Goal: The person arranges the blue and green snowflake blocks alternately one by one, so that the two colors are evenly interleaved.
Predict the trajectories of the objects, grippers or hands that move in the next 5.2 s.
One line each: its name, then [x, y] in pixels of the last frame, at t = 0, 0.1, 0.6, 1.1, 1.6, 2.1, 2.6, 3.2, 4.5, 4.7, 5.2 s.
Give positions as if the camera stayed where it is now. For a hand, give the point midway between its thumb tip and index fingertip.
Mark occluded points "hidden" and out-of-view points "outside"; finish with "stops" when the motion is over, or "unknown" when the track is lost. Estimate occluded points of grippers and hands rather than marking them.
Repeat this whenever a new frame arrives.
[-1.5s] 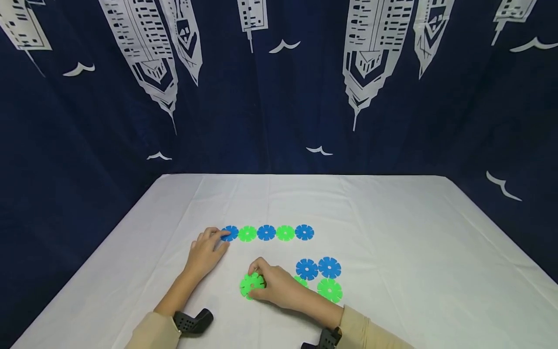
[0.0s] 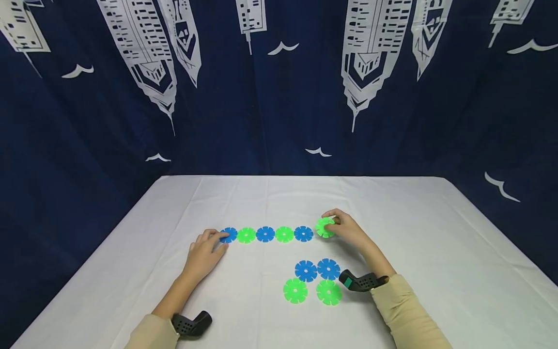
right hand: [329, 221] [330, 223] [331, 225] [333, 229] [332, 229] [332, 230] [328, 226] [312, 263] [307, 271] [307, 270] [305, 260]

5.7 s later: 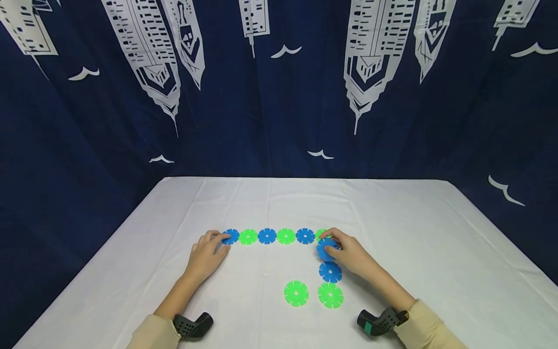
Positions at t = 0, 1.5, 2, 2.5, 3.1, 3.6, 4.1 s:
blue snowflake block: [328, 250] [349, 238] [346, 237] stops
right hand: [328, 243] [353, 241] [351, 241] [349, 241] [341, 236] [309, 271] [298, 298]

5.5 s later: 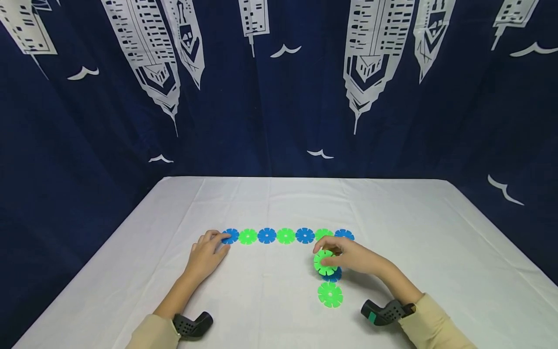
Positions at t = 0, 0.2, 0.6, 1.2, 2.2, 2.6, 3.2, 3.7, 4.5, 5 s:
green snowflake block: [325, 263] [336, 251] [354, 236] [364, 234] stops
right hand: [322, 259] [333, 245] [354, 228] [367, 226] [371, 232] [373, 232] [372, 231] [368, 225] [342, 273] [339, 275]

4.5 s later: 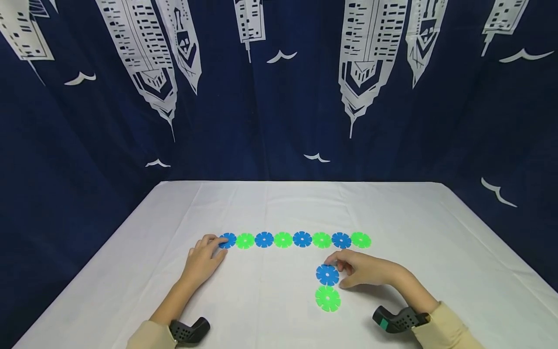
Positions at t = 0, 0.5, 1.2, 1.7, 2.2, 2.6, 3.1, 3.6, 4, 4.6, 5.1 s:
blue snowflake block: [327, 275] [327, 275] [327, 275] [328, 275] [328, 273] [334, 274] [349, 260] [377, 239] [385, 236] stops
right hand: [339, 276] [336, 278] [335, 275] [336, 275] [336, 272] [340, 276] [358, 261] [381, 239] [391, 235] stops

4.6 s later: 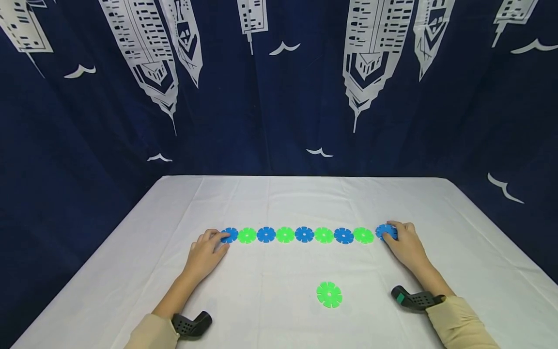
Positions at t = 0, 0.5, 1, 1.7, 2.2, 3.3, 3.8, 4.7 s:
green snowflake block: [330, 295] [330, 295] [330, 295] [330, 295] [330, 295] [330, 296] [348, 275] [401, 227]
right hand: [394, 228] [391, 229] [389, 229] [368, 230] [346, 281] [339, 292] [353, 274] [407, 221]

